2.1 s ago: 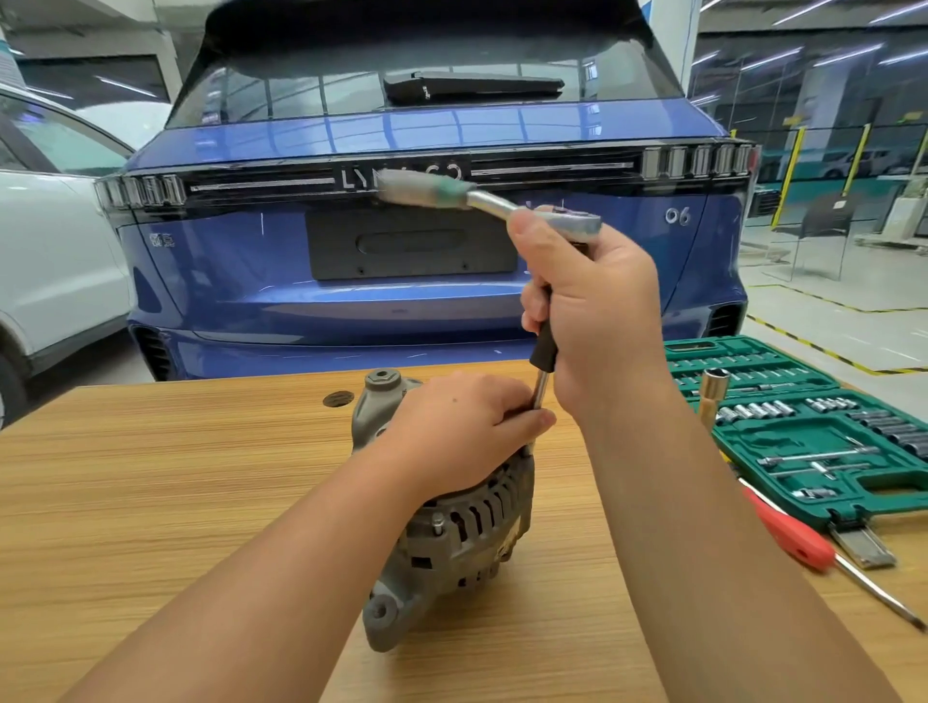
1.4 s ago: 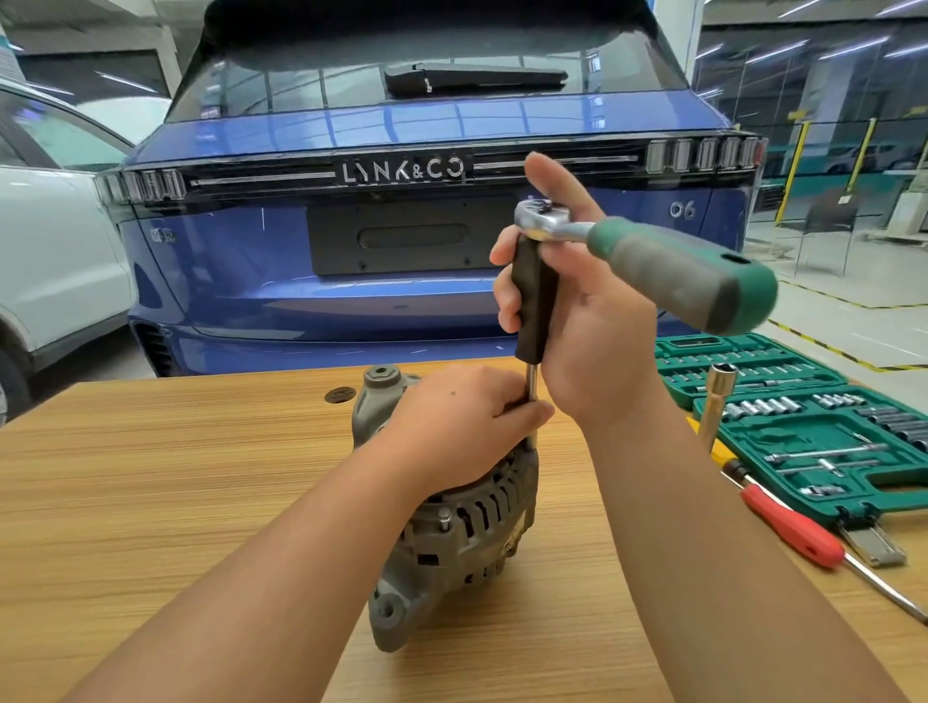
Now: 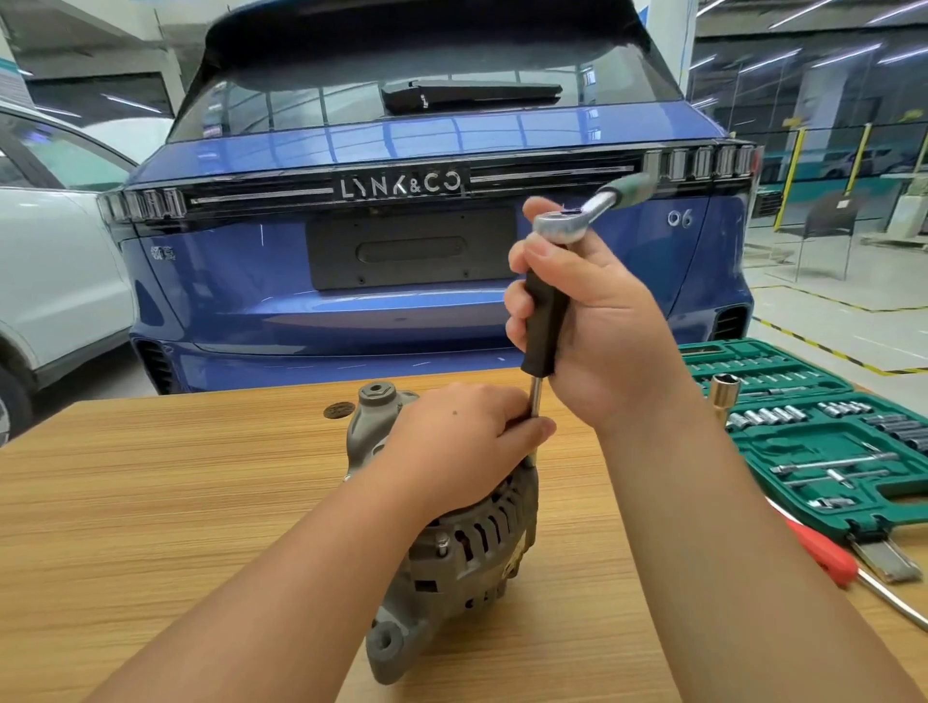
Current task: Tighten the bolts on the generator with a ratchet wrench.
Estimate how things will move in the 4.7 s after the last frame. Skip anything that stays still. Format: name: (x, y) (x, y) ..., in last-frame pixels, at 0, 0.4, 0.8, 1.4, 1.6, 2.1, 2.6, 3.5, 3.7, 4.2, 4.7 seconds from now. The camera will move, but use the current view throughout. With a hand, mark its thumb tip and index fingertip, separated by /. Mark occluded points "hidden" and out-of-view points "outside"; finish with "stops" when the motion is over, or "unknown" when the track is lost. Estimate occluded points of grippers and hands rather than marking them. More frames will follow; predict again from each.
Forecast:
green-handled ratchet wrench with black socket extension: (560, 228) (546, 234) (570, 227) (542, 235) (555, 230) (532, 239) (557, 227) (561, 227) (555, 225) (544, 236) (542, 239)
right hand: (519, 241)/(515, 217) (548, 245)/(514, 190) (513, 233)/(521, 248) (555, 211)/(512, 181) (519, 209)/(514, 223) (491, 263)/(502, 182) (499, 236)/(507, 251) (509, 235)/(515, 254) (515, 250)/(523, 224) (579, 214)/(504, 203) (486, 257)/(497, 191)

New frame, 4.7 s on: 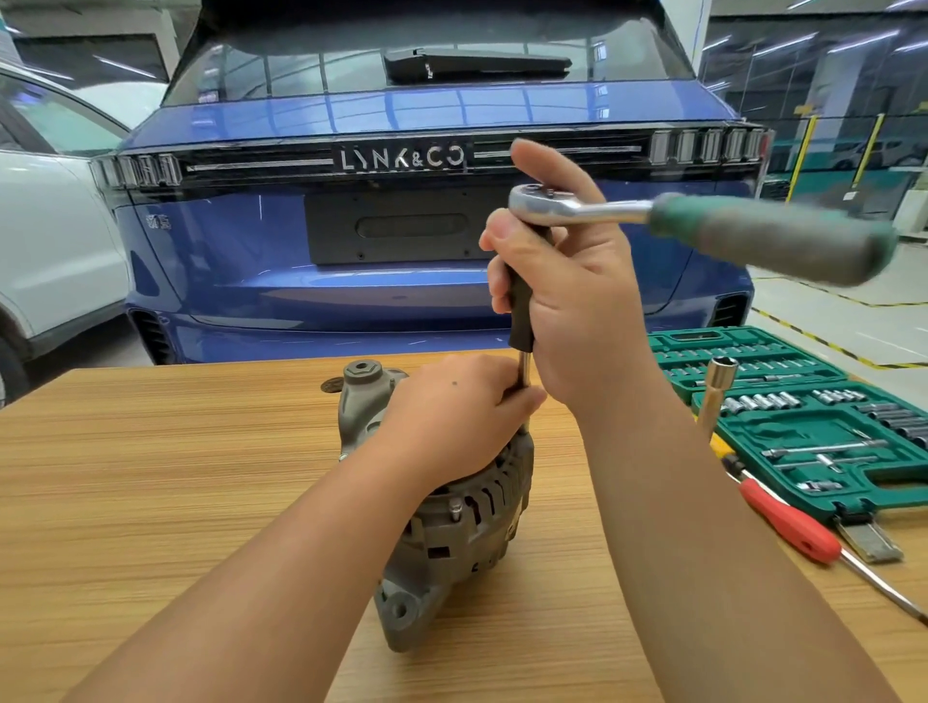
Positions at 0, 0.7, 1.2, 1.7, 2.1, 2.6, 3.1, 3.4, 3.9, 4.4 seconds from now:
green-handled ratchet wrench with black socket extension: (548, 207) (587, 201) (527, 208) (562, 205) (523, 204) (564, 201) (543, 206) (580, 198) (524, 206) (560, 198)
right hand: (491, 225)/(504, 156) (512, 200)/(514, 210) (556, 204)/(503, 160) (506, 214)/(527, 143) (536, 192)/(511, 158) (514, 216)/(527, 163) (568, 176)/(508, 181) (517, 212)/(515, 192) (540, 224)/(501, 154) (501, 221)/(514, 179)

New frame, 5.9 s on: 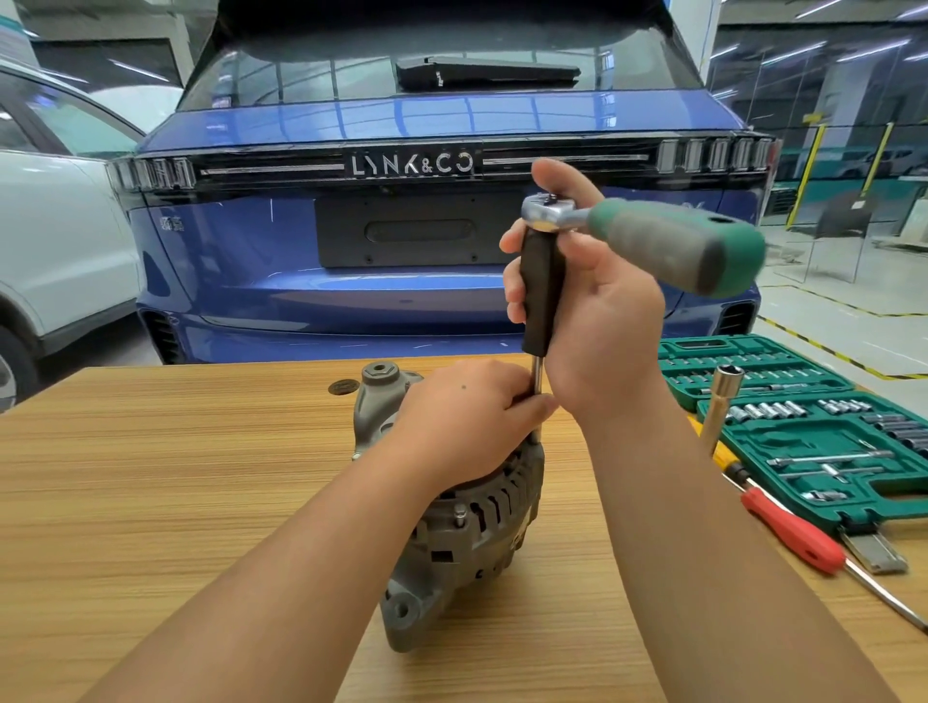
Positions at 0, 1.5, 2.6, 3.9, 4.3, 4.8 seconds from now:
green-handled ratchet wrench with black socket extension: (551, 213) (589, 211) (570, 216) (566, 214) (588, 210) (543, 214)
right hand: (553, 231)/(526, 170) (534, 228)/(535, 189) (519, 222)/(529, 170) (606, 196)/(527, 179) (530, 214)/(534, 220) (536, 244)/(523, 170)

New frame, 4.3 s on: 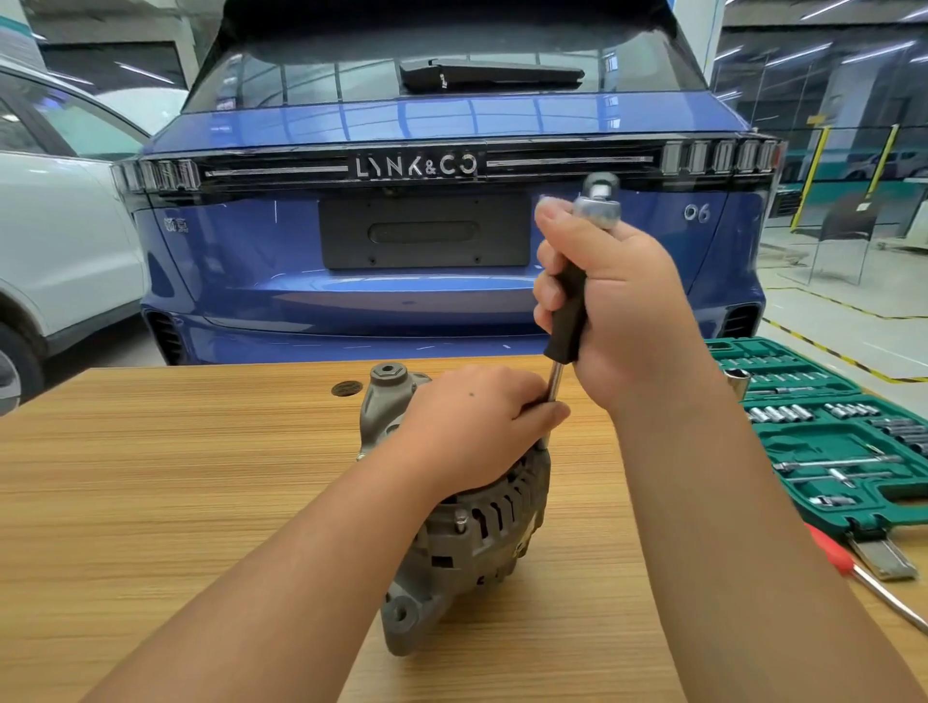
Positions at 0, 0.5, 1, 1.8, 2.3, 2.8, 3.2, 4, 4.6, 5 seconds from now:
green-handled ratchet wrench with black socket extension: (596, 212) (550, 215) (615, 216) (604, 214) (563, 215) (594, 211) (573, 216) (563, 214) (607, 211) (565, 215)
right hand: (536, 215)/(541, 221) (543, 245)/(530, 171) (548, 211)/(546, 200) (541, 206)/(552, 234) (549, 242)/(540, 165) (532, 214)/(529, 208) (538, 237)/(542, 167) (525, 238)/(547, 164) (545, 212)/(549, 226) (539, 233)/(540, 165)

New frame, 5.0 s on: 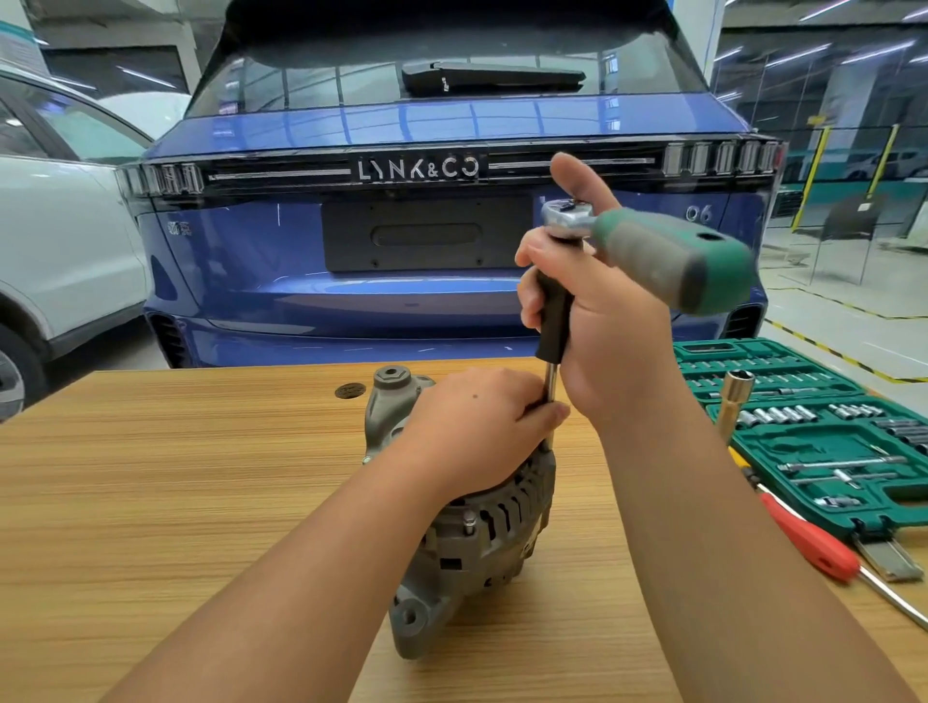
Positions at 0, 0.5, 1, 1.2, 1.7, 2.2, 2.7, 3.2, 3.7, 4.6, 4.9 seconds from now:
green-handled ratchet wrench with black socket extension: (570, 219) (600, 214) (567, 221) (558, 222) (576, 213) (562, 221) (581, 213) (570, 218) (583, 213) (601, 214) (572, 213)
right hand: (544, 237)/(545, 169) (542, 214)/(549, 235) (521, 240)/(531, 163) (597, 211)/(514, 179) (537, 232)/(536, 201) (598, 222)/(524, 179) (537, 232)/(543, 185) (596, 210)/(538, 174) (540, 234)/(552, 172) (541, 219)/(546, 222) (531, 235)/(549, 182)

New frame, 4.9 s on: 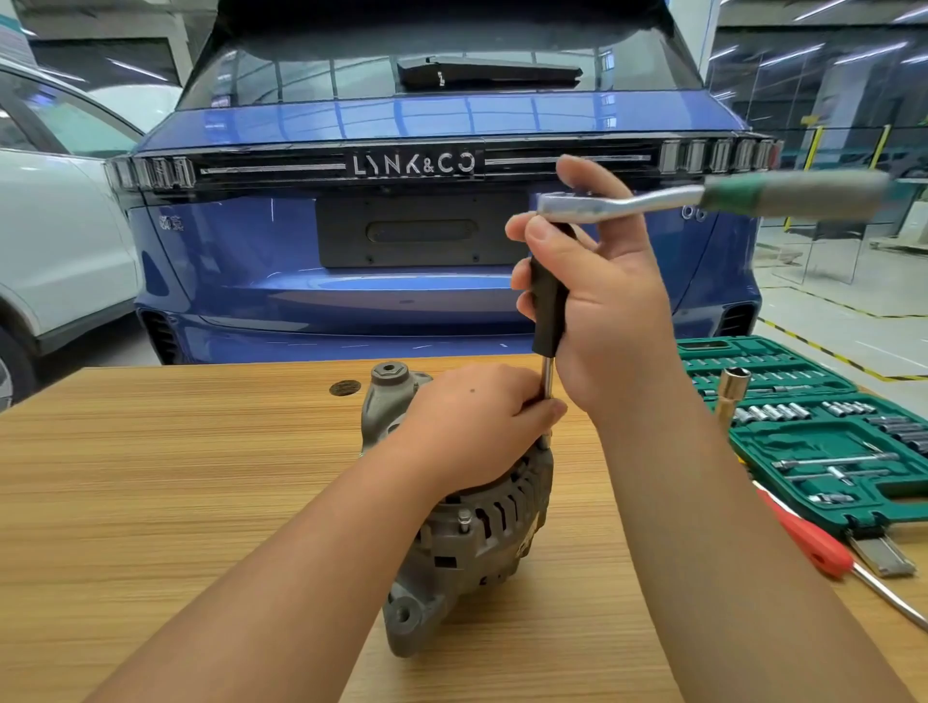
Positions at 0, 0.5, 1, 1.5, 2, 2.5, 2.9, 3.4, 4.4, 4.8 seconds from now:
green-handled ratchet wrench with black socket extension: (571, 207) (561, 216) (596, 208) (565, 215) (595, 209) (567, 216) (558, 217) (556, 215) (560, 208) (563, 213)
right hand: (529, 230)/(548, 175) (562, 185)/(528, 172) (547, 227)/(539, 190) (592, 203)/(521, 168) (556, 226)/(549, 190) (597, 213)/(521, 172) (609, 187)/(508, 184) (568, 184)/(543, 194) (515, 227)/(521, 203) (520, 237)/(529, 166)

